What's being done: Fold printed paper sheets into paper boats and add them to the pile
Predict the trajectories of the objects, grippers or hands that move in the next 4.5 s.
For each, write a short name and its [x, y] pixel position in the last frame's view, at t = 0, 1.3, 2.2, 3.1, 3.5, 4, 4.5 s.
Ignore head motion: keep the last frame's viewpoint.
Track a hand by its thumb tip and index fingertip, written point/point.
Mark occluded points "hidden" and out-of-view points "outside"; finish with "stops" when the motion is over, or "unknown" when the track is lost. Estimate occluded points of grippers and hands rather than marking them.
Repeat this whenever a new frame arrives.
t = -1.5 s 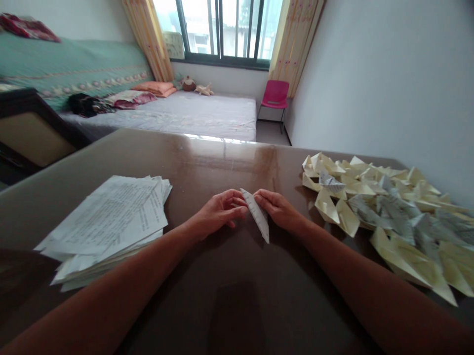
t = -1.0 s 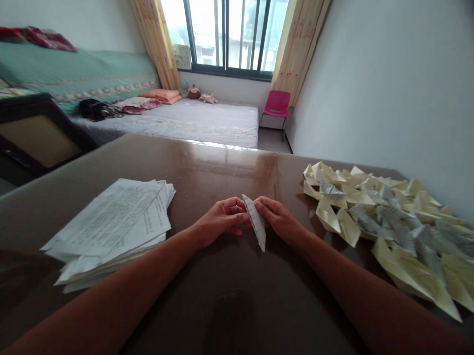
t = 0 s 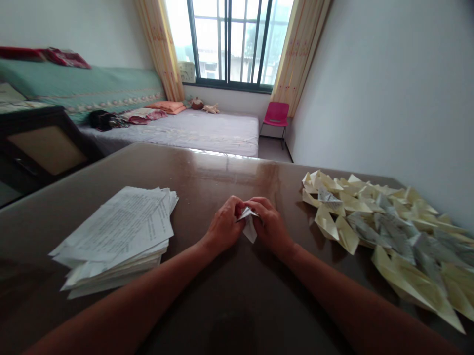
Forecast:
folded printed paper boat: [249, 222] [241, 228] [248, 222] stops
left hand: [245, 217]/[243, 210] [232, 228]/[236, 228] [240, 227]/[241, 228] [237, 215]/[237, 212] [238, 216]/[240, 214] [238, 223]/[247, 219] [238, 227]/[246, 220]
right hand: [254, 215]/[243, 204] [237, 242]/[232, 214] [252, 237]/[249, 224] [254, 215]/[255, 215] [253, 216]/[254, 216] [253, 215]/[253, 215] [263, 228]/[254, 218]

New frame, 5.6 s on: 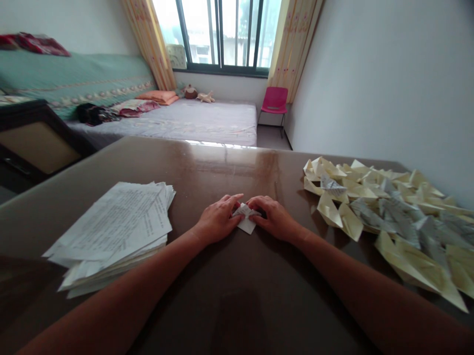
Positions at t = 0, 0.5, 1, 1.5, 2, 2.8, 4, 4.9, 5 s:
folded printed paper boat: [246, 218] [243, 226] [245, 235] [246, 202] [248, 213] [249, 208] stops
left hand: [241, 216]/[244, 197] [243, 218]/[245, 201] [240, 229]/[239, 220] [244, 209]/[239, 209] [242, 215]/[244, 218] [241, 206]/[241, 201] [233, 219]/[237, 216] [237, 209]/[242, 206] [240, 210]/[245, 206]
right hand: [252, 216]/[249, 211] [252, 221]/[245, 208] [251, 226]/[240, 208] [252, 207]/[254, 196] [258, 218]/[253, 215] [258, 210]/[257, 206] [269, 227]/[265, 230] [254, 210]/[249, 207] [256, 210]/[249, 204]

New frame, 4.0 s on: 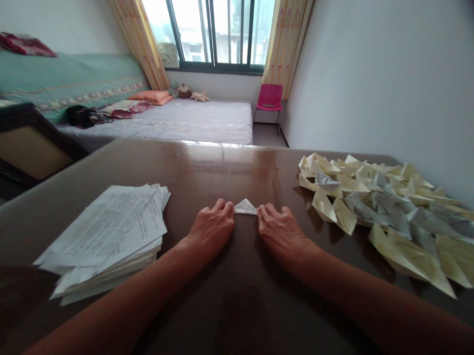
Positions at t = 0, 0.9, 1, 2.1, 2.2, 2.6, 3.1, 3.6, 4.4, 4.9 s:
folded printed paper boat: [246, 208] [242, 206] [244, 206] [240, 211] [241, 213] [247, 220] [247, 219] [247, 218] [247, 211] [245, 212]
left hand: [228, 219]/[232, 215] [233, 208]/[238, 205] [235, 209]/[240, 205] [235, 212]/[239, 202] [236, 212]/[239, 202] [236, 220]/[241, 218] [245, 224]/[244, 228] [241, 222]/[240, 218] [244, 212]/[241, 216] [242, 208]/[244, 209]
right hand: [264, 225]/[261, 228] [249, 209]/[245, 205] [251, 208]/[245, 203] [247, 213]/[243, 200] [247, 212]/[244, 203] [254, 217]/[247, 215] [257, 220]/[250, 221] [249, 221]/[247, 209] [248, 219]/[257, 222] [246, 209]/[249, 212]

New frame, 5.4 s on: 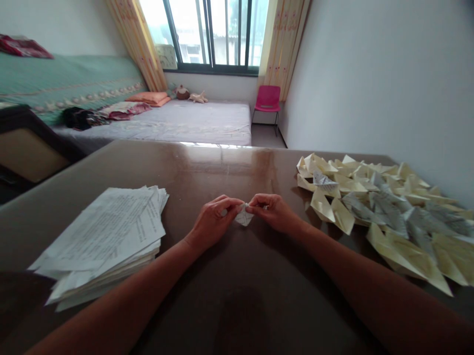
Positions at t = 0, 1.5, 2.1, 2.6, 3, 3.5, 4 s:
folded printed paper boat: [244, 215] [247, 188] [242, 195] [247, 201] [245, 202] [245, 202] [250, 208]
left hand: [241, 209]/[243, 209] [224, 191]/[223, 194] [238, 202]/[229, 204] [238, 203]/[230, 207] [239, 204]/[232, 208] [237, 203]/[235, 207] [240, 213]/[240, 212]
right hand: [245, 210]/[250, 213] [264, 184]/[266, 187] [257, 193]/[258, 193] [248, 205]/[250, 197] [247, 204]/[251, 209] [248, 194]/[248, 205] [268, 218]/[266, 211]

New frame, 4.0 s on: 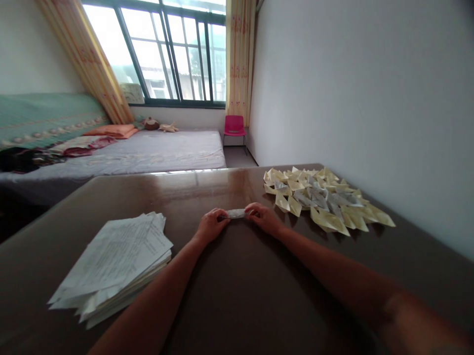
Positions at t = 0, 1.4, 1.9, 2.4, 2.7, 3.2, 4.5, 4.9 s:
folded printed paper boat: [236, 214] [292, 187] hidden hidden hidden hidden hidden hidden
printed white paper sheet: [106, 256] [106, 256] [109, 255] [114, 247] [225, 205] [228, 218] [225, 215] [224, 214]
left hand: [228, 220]/[228, 219] [230, 221]/[234, 222] [172, 233]/[170, 222] [145, 225]/[142, 229] [218, 217]/[226, 215] [222, 235]/[226, 231] [218, 221]/[218, 219] [230, 229]/[234, 220]
right hand: [249, 218]/[247, 214] [290, 186]/[290, 179] [239, 234]/[231, 235] [244, 235]/[237, 235] [250, 216]/[251, 194] [245, 215]/[248, 219] [237, 206]/[240, 207] [237, 207]/[240, 207]

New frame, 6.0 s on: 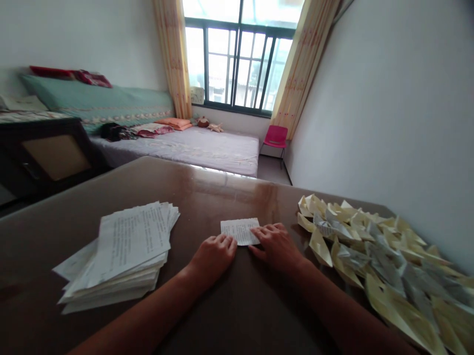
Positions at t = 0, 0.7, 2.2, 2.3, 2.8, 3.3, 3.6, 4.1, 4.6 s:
printed white paper sheet: [241, 231] [248, 246] [245, 237] stops
left hand: [228, 248]/[234, 246] [232, 257]/[242, 256] [238, 260]/[245, 247] [242, 265]/[247, 249] [241, 266]/[247, 253] [240, 265]/[247, 253] [236, 261]/[242, 256] [235, 253]/[237, 234] [241, 256]/[249, 252]
right hand: [251, 247]/[251, 231] [260, 261]/[255, 258] [250, 232]/[252, 223] [251, 231]/[253, 223] [251, 231]/[253, 222] [239, 282]/[237, 242] [253, 276]/[251, 240] [250, 243]/[250, 234] [253, 238]/[252, 222]

